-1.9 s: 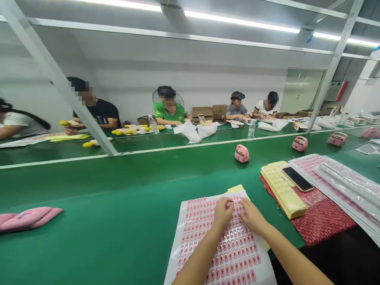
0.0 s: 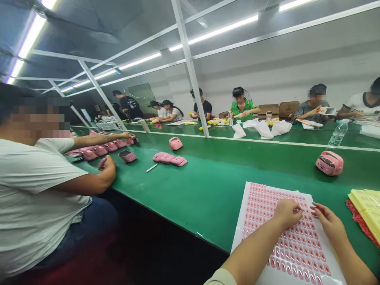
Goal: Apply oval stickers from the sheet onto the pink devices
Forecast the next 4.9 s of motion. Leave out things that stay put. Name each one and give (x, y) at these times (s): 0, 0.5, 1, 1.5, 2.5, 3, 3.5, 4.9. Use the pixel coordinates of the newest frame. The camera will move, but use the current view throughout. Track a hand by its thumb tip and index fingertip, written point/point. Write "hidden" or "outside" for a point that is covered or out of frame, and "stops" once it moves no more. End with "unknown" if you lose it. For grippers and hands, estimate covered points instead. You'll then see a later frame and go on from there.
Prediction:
left hand: (305, 213)/(302, 210) (299, 208)/(298, 208) (297, 210)/(298, 206) (318, 237)/(303, 206) (297, 212)/(299, 212) (295, 211)/(287, 189) (300, 218)/(298, 209) (299, 215)/(298, 208)
right hand: (314, 209)/(311, 205) (319, 210)/(318, 209) (317, 211)/(315, 211) (315, 212)/(312, 211) stops

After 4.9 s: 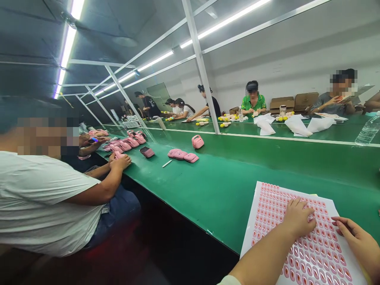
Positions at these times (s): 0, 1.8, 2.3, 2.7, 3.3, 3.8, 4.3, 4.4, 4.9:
white sheet of pink oval stickers: (300, 239) (300, 239) (300, 239) (300, 239) (300, 239) (293, 228) (293, 226) (292, 227) (291, 229)
right hand: (336, 222)/(332, 221) (329, 221)/(321, 219) (329, 221)/(320, 219) (329, 221)/(321, 219) (330, 222)/(321, 220) (316, 208)/(310, 207) (319, 215)/(311, 209) (319, 215)/(311, 209) (332, 213)/(321, 209)

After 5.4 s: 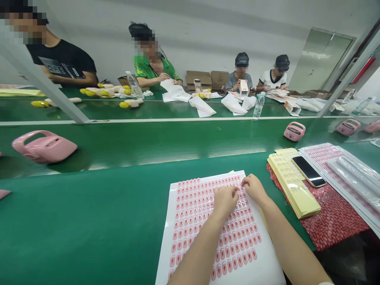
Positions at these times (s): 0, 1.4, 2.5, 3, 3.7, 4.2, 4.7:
right hand: (248, 185)/(241, 188) (246, 185)/(237, 177) (241, 186)/(235, 180) (245, 177)/(241, 178) (242, 179)/(241, 181) stops

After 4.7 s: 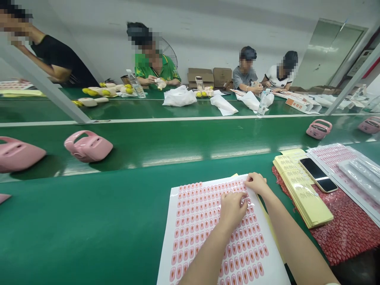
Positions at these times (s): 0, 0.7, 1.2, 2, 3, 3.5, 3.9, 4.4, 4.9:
right hand: (246, 183)/(247, 185) (250, 174)/(246, 174) (244, 177)/(243, 175) (244, 174)/(242, 172) (241, 184)/(240, 178) (243, 178)/(239, 178) (243, 183)/(235, 176) (254, 172)/(248, 166) (314, 206)/(305, 197)

